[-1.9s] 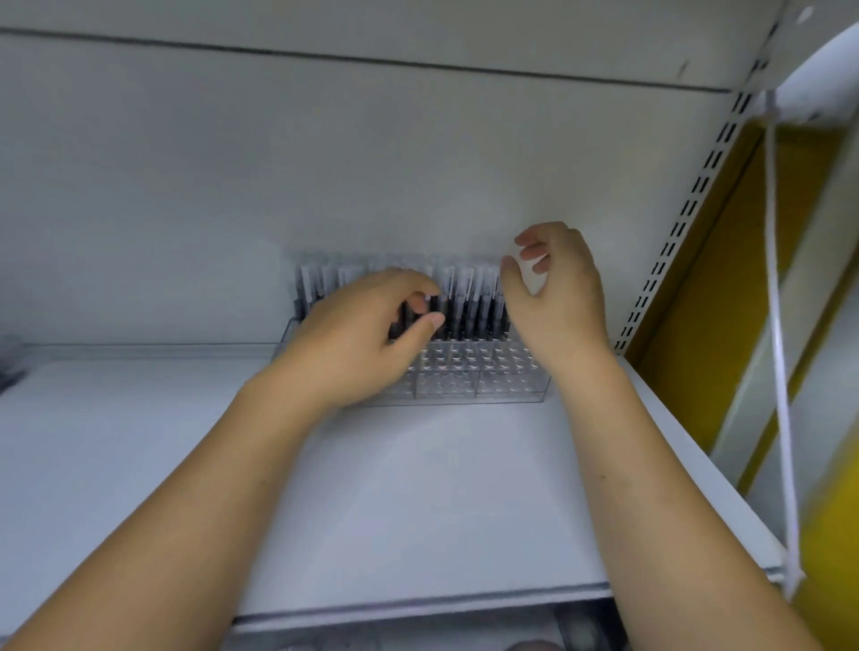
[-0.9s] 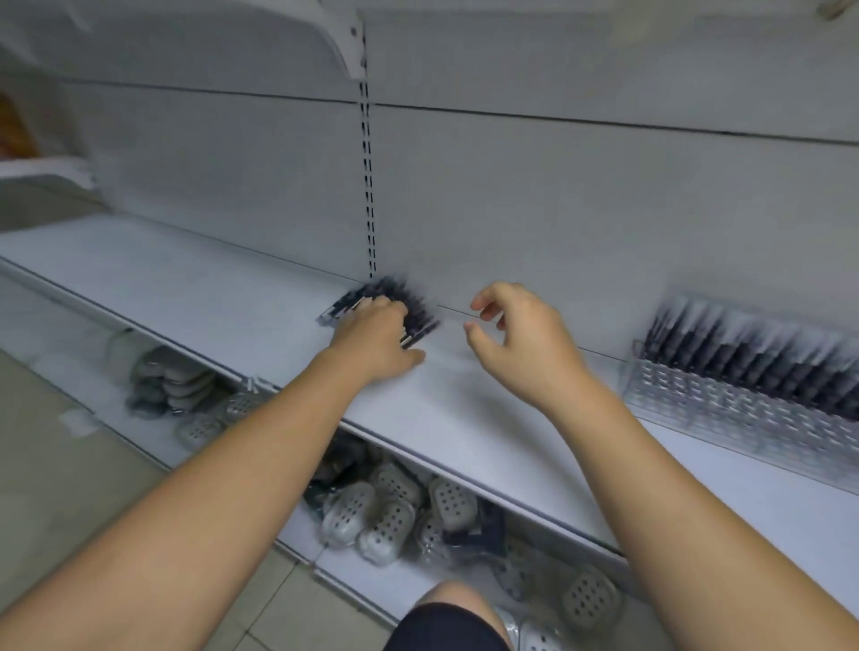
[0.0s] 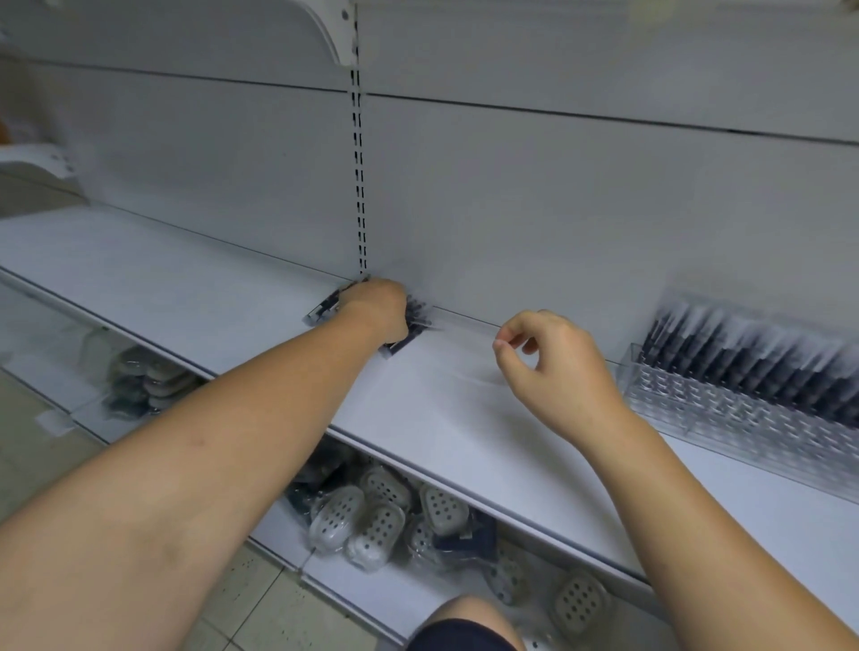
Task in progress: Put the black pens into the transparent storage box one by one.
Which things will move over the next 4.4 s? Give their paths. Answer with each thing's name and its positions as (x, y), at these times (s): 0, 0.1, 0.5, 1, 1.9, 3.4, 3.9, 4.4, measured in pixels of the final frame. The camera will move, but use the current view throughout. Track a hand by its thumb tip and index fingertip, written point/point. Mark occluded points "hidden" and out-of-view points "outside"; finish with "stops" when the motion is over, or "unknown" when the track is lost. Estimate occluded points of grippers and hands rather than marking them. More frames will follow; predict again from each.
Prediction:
bunch of black pens: (396, 311) (396, 312) (413, 285) (666, 337) outside (848, 374) (847, 375) (841, 370)
left hand: (390, 334)/(385, 321) (384, 339)/(381, 326) (395, 305)/(387, 305) (687, 348)/(685, 370) outside outside outside (857, 396)/outside
right hand: (503, 343)/(499, 350) (507, 345)/(501, 352) (540, 350)/(535, 361) (770, 377)/(757, 383) outside outside outside outside

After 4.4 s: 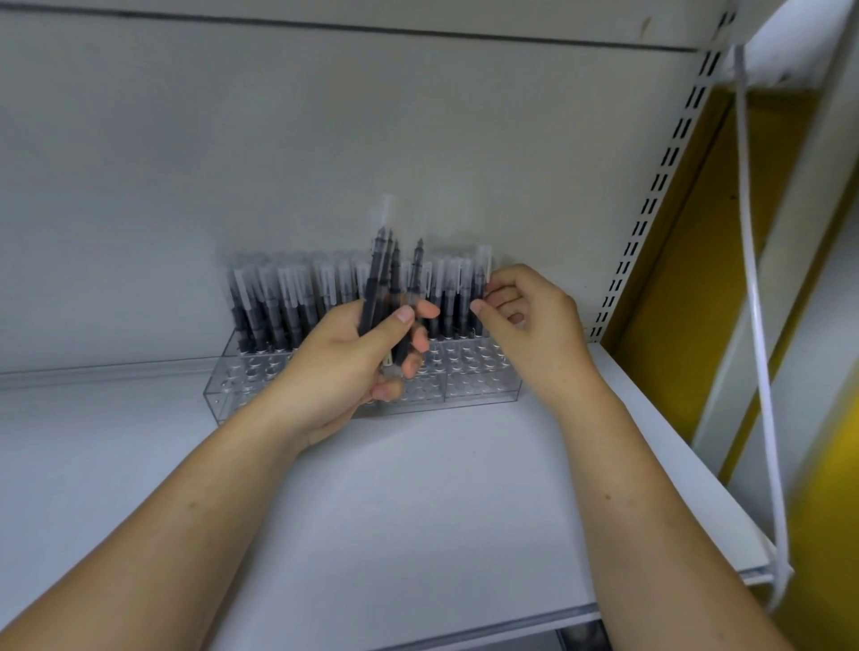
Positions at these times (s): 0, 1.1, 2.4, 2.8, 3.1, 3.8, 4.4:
bunch of black pens: (388, 291) (409, 295) (392, 287) (396, 285) stops
black pen with clear cap: hidden (446, 305) (487, 297) (487, 299) hidden hidden hidden
black pen with clear cap: hidden hidden hidden hidden (449, 297) (539, 259) (503, 283)
left hand: (405, 314)/(430, 317) (430, 331)/(454, 346) (410, 321)/(436, 323) (410, 320)/(432, 327) (420, 323)/(444, 336) (416, 325)/(441, 334) (414, 317)/(432, 317)
right hand: (477, 305)/(485, 292) (448, 310)/(451, 313) (494, 297)/(491, 290) (518, 286)/(511, 276) (465, 293)/(460, 297) (548, 257)/(541, 256) (503, 286)/(503, 284)

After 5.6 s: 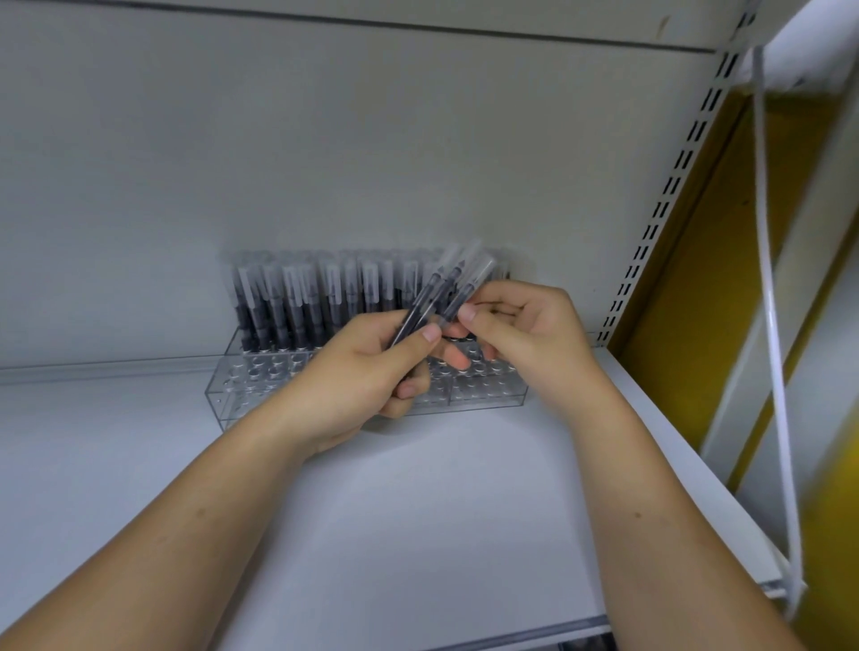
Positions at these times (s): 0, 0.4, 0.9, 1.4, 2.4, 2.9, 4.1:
black pen with clear cap: (456, 303) (496, 287) (530, 280) (507, 298) hidden hidden hidden
black pen with clear cap: hidden hidden hidden hidden (453, 290) (320, 270) (226, 321)
black pen with clear cap: hidden hidden hidden hidden (410, 296) (207, 304) (148, 288)
left hand: (428, 328)/(454, 336) (428, 327)/(452, 334) (424, 322)/(449, 328) (419, 319)/(446, 327) (417, 318)/(434, 347) (217, 323)/(242, 344) (135, 317)/(148, 332)
right hand: (464, 313)/(460, 312) (518, 274)/(516, 280) (538, 270)/(540, 262) (508, 306)/(512, 298) (455, 290)/(449, 293) (345, 247)/(329, 244) (228, 312)/(235, 325)

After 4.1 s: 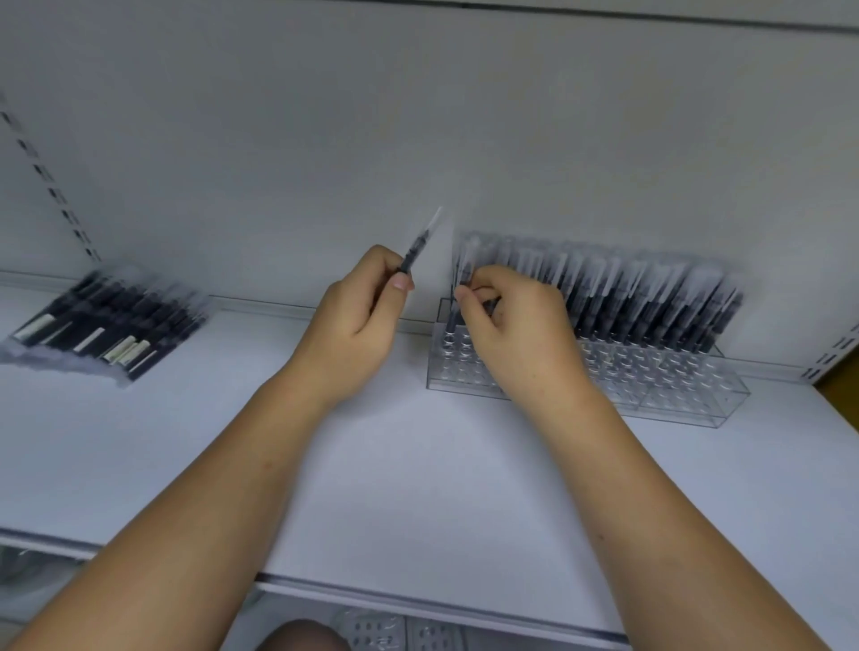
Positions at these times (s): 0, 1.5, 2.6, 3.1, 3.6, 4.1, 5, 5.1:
black pen with clear cap: (412, 255) (482, 284) (456, 310) hidden hidden hidden hidden hidden
bunch of black pens: hidden hidden hidden hidden hidden (163, 322) (158, 291) (165, 270)
left hand: (399, 278)/(404, 293) (431, 321)/(428, 287) (394, 289)/(390, 276) (178, 342)/(128, 300) (144, 343)/(101, 337) (168, 338)/(148, 354) (149, 311)/(126, 332) (164, 297)/(148, 318)
right hand: (463, 285)/(464, 297) (498, 266)/(495, 263) (465, 294)/(485, 285) (228, 332)/(237, 313) (170, 367)/(174, 368) (196, 370)/(199, 377) (289, 358)/(289, 369) (302, 358)/(301, 369)

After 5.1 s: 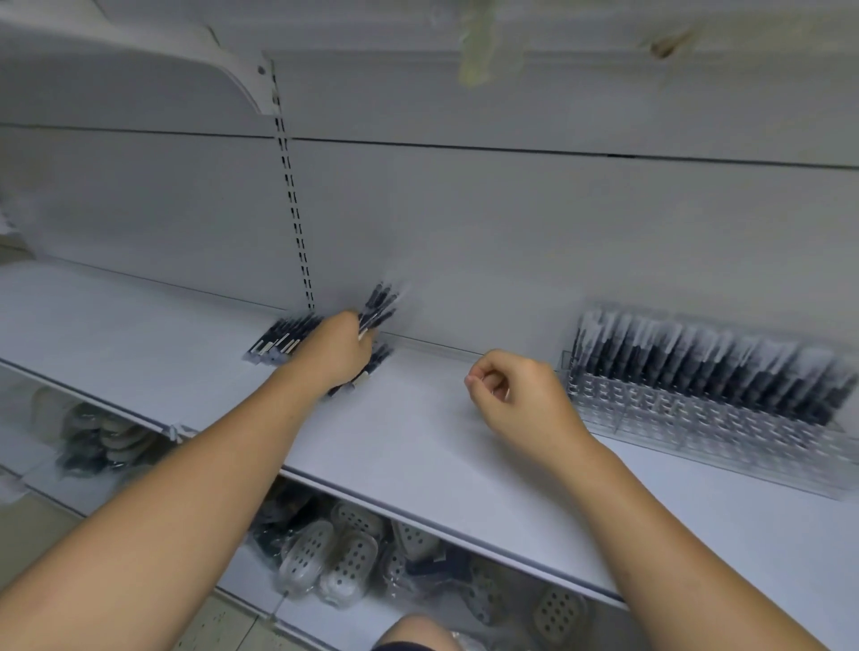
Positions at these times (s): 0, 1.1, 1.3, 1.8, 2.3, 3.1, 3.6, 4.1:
bunch of black pens: (373, 311) (535, 310) (535, 310) (531, 321) (535, 324) (558, 332) (557, 332) (532, 318)
black pen with clear cap: hidden (648, 315) (621, 325) (603, 347) (587, 367) stops
black pen with clear cap: hidden hidden hidden hidden hidden (590, 345) (626, 336) (621, 341)
left hand: (369, 329)/(357, 342) (555, 333)/(568, 334) (553, 326)/(561, 335) (534, 316)/(556, 328) (544, 331)/(559, 333) (565, 357)/(580, 373) (559, 345)/(576, 362) (536, 324)/(559, 333)
right hand: (472, 381)/(472, 388) (659, 296)/(654, 278) (621, 320)/(618, 307) (595, 343)/(608, 330) (578, 366)/(591, 359) (592, 344)/(595, 352) (648, 323)/(647, 334) (631, 332)/(629, 330)

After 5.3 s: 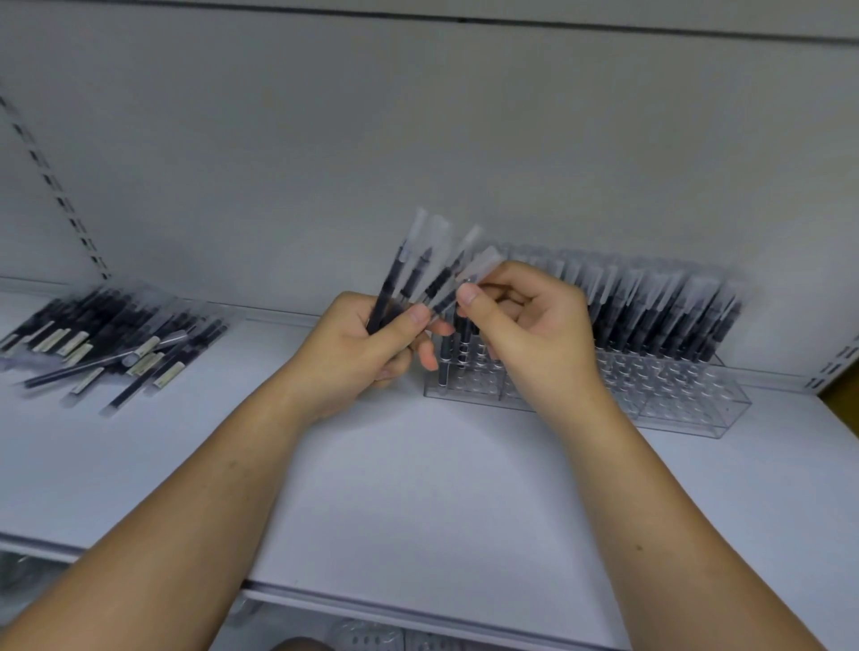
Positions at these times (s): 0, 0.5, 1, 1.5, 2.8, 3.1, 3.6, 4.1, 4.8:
bunch of black pens: (409, 282) (402, 270) (398, 266) (401, 267) (414, 276) (407, 267) (408, 267) hidden hidden
black pen with clear cap: (454, 294) (504, 285) (494, 297) (467, 325) stops
black pen with clear cap: hidden hidden hidden hidden (522, 285) (489, 304) (481, 313) hidden hidden
black pen with clear cap: hidden hidden hidden hidden hidden hidden hidden (453, 294) (533, 282)
black pen with clear cap: hidden hidden hidden hidden hidden hidden hidden (426, 287) (411, 280)
left hand: (419, 305)/(443, 329) (407, 288)/(434, 318) (399, 286)/(424, 314) (404, 288)/(427, 317) (407, 288)/(425, 325) (395, 281)/(416, 302) (391, 279)/(411, 308) (417, 303)/(444, 331) (406, 302)/(418, 323)
right hand: (465, 291)/(465, 293) (538, 253)/(529, 257) (510, 268)/(504, 269) (465, 308)/(471, 307) (557, 248)/(556, 245) (510, 268)/(511, 261) (470, 306)/(472, 303) (469, 288)/(465, 274) (563, 245)/(554, 243)

